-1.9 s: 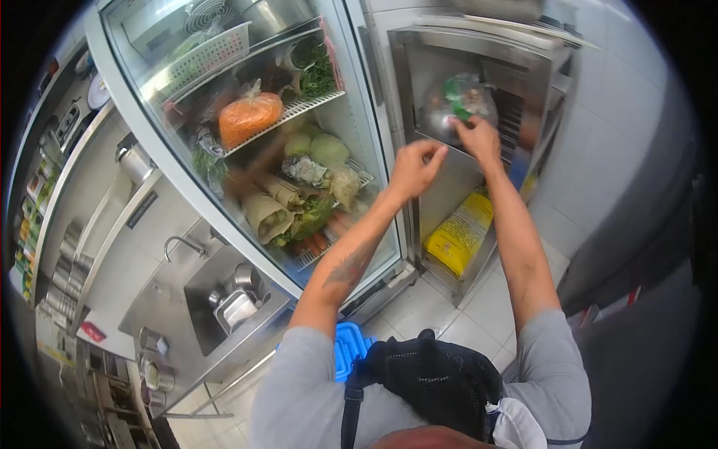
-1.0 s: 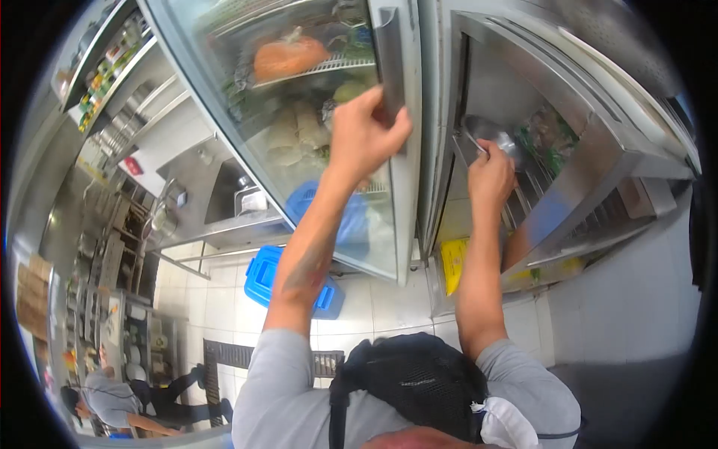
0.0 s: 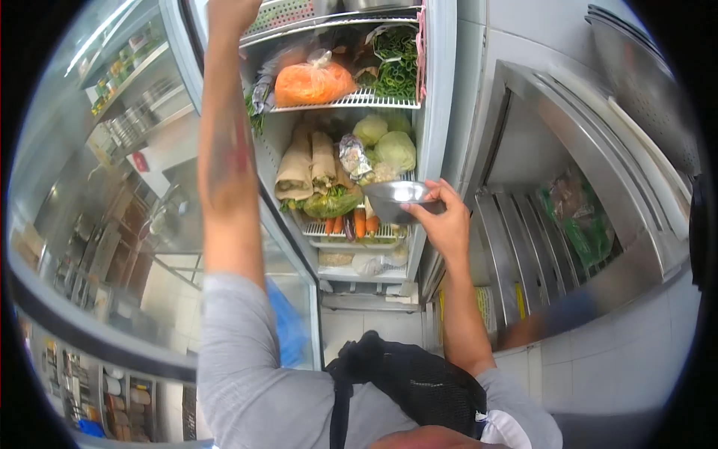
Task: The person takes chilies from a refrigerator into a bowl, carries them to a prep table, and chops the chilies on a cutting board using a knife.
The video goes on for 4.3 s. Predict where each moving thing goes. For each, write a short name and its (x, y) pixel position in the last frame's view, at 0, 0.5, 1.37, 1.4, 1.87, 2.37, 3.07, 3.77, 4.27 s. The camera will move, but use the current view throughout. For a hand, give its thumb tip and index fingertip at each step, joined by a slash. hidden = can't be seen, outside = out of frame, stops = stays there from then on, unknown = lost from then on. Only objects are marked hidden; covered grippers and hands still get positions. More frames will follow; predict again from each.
small steel bowl: (402, 200) (389, 177) (355, 100) (351, 97) (291, 47) (277, 30) (333, 62) (321, 71) (276, 59)
bunch of red chilies: hidden hidden hidden hidden hidden hidden (347, 70) (339, 78) (296, 65)
left hand: outside (283, 0)/outside (291, 14)/(296, 12) (290, 14)/(296, 12) outside outside outside (298, 32)/(303, 33) outside
right hand: (406, 206)/(430, 201) (395, 182)/(414, 178) (369, 95)/(392, 89) (366, 92)/(390, 84) (318, 41)/(339, 41) (309, 29)/(312, 23) (374, 83)/(372, 77) (365, 86)/(363, 80) (314, 70)/(315, 62)

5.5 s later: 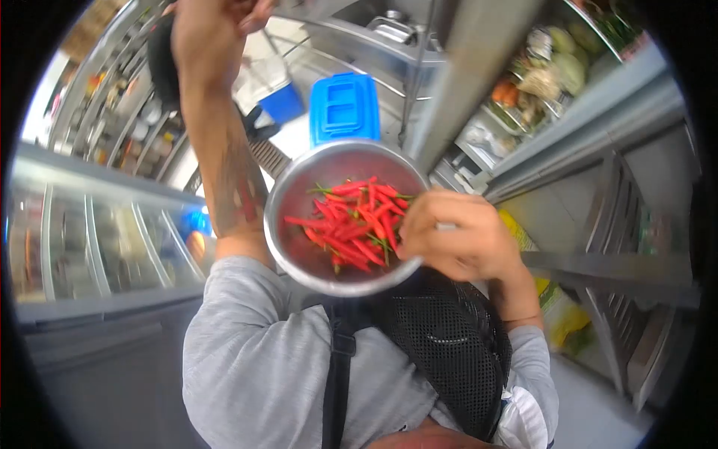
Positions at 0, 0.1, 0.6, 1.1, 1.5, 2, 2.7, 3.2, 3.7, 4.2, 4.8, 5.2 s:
small steel bowl: (349, 218) (317, 182) (251, 130) (175, 154) (150, 188) (131, 235) (119, 285) (91, 296) (93, 311) (84, 305) (83, 298) (80, 295)
bunch of red chilies: (353, 223) (320, 195) (257, 132) (180, 155) (154, 188) (134, 233) (121, 284) (92, 295) (95, 311) (86, 305) (84, 297) (81, 294)
left hand: outside (239, 15)/(267, 24) (238, 135)/(243, 137) (171, 164)/(172, 164) (152, 193)/(156, 195) (131, 240)/(134, 239) (119, 288)/(121, 287) (91, 299)/(93, 299) (93, 315)/(95, 314) (84, 309)/(85, 309) (82, 302)/(84, 301) (79, 297)/(80, 298)
right hand: (417, 248)/(414, 242) (371, 211)/(366, 203) (267, 133)/(257, 126) (214, 116)/(210, 118) (147, 134)/(148, 136) (163, 163)/(165, 163) (97, 256)/(98, 257) (106, 254)/(107, 252) (83, 296)/(83, 296) (80, 293)/(80, 292) (77, 290)/(77, 289) (82, 286)/(81, 282)

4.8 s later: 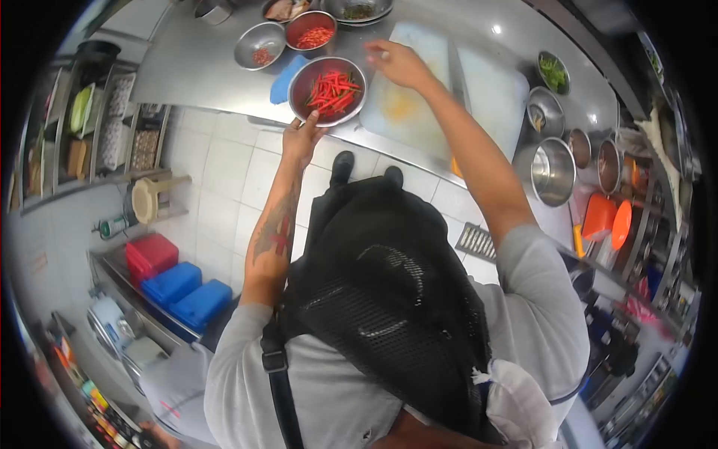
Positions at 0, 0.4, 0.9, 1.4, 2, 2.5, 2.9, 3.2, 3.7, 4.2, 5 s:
small steel bowl: (326, 92) (336, 74) stops
orange-handled kitchen knife: (458, 101) (463, 104) (438, 130) (463, 126) (458, 113) (457, 112) (455, 113) (454, 110) stops
bunch of red chilies: (332, 92) (342, 78) stops
left hand: (313, 110)/(317, 113) (335, 90)/(325, 91) (338, 79)/(332, 72) (430, 121)/(434, 119) (436, 121)/(451, 123) (437, 124)/(451, 123) (437, 124)/(450, 122) (437, 123)/(449, 121) (431, 121)/(446, 120) (433, 119)/(445, 118) (429, 116)/(441, 115)
right hand: (371, 58)/(368, 48) (455, 140)/(474, 129) (432, 155)/(441, 152) (456, 157)/(467, 157) (449, 144)/(460, 145) (449, 142)/(459, 143) (450, 144)/(456, 144) (449, 137)/(457, 139) (451, 143)/(456, 137) (443, 132)/(453, 133) (441, 134)/(449, 137)

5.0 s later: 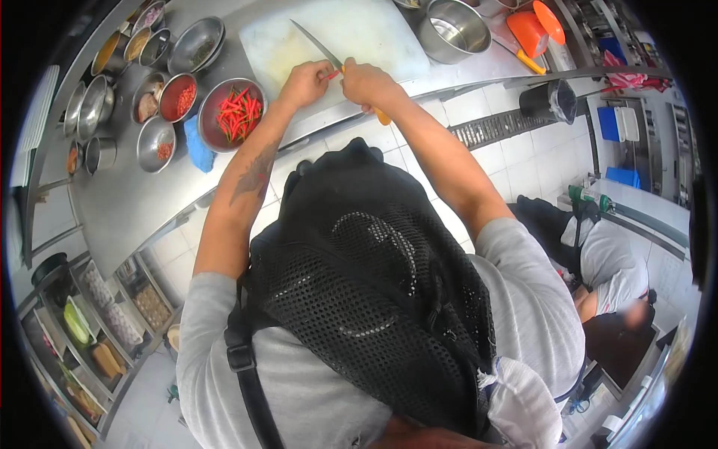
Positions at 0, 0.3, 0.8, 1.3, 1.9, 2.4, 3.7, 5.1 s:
orange-handled kitchen knife: (332, 59) (327, 57) (328, 63) (322, 63) (319, 61) (316, 58) (320, 56) (328, 61)
left hand: (324, 79)/(331, 70) (327, 78)/(332, 72) (322, 81)/(328, 74) (321, 80)/(324, 74) (316, 79)/(323, 72) (322, 75)/(325, 72) (320, 77)/(322, 73) (231, 58)/(229, 54)
right hand: (342, 82)/(351, 79) (348, 83)/(347, 79) (349, 89)/(347, 81) (344, 90)/(342, 82) (336, 90)/(330, 80) (329, 86)/(333, 77) (334, 84)/(342, 80) (342, 82)/(347, 75)

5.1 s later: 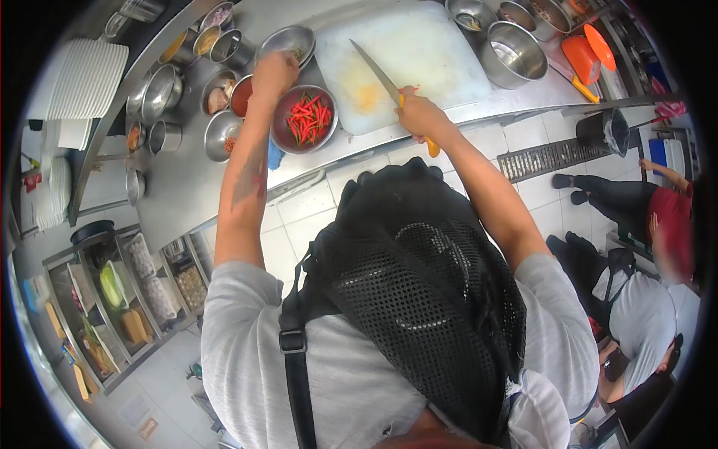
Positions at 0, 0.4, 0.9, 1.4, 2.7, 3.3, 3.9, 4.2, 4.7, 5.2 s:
orange-handled kitchen knife: (389, 88) (385, 102) (397, 87) (393, 80) (388, 84) (386, 85) (379, 81) stops
single red chili: hidden hidden (313, 97) (388, 94) (384, 92) (387, 94) stops
left hand: (298, 76)/(296, 71) (326, 118)/(319, 114) (319, 103)/(313, 102) (382, 95)/(385, 91) (376, 94)/(383, 88) (382, 97)/(384, 90) (382, 97)/(387, 92) (377, 97)/(385, 93) (378, 98)/(382, 94) (376, 99)/(379, 95)

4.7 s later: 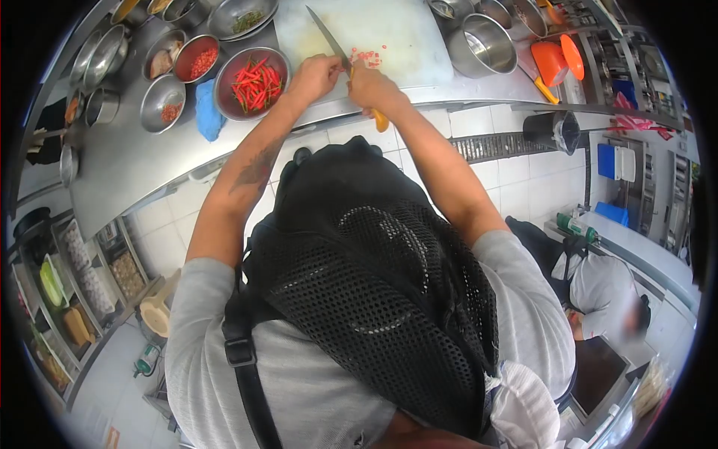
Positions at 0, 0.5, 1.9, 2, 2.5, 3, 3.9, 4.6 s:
orange-handled kitchen knife: (339, 53) (338, 56) (346, 54) (347, 55) (354, 58) (344, 51) stops
left hand: (335, 71)/(340, 67) (333, 71)/(337, 68) (262, 92)/(260, 86) (261, 89)/(257, 83) (339, 71)/(341, 68) stops
right hand: (358, 86)/(358, 78) (348, 85)/(356, 76) (366, 85)/(365, 70) (366, 86)/(366, 71) (367, 82)/(373, 70) (364, 78)/(365, 64) (360, 80)/(361, 66) (355, 77)/(358, 64)

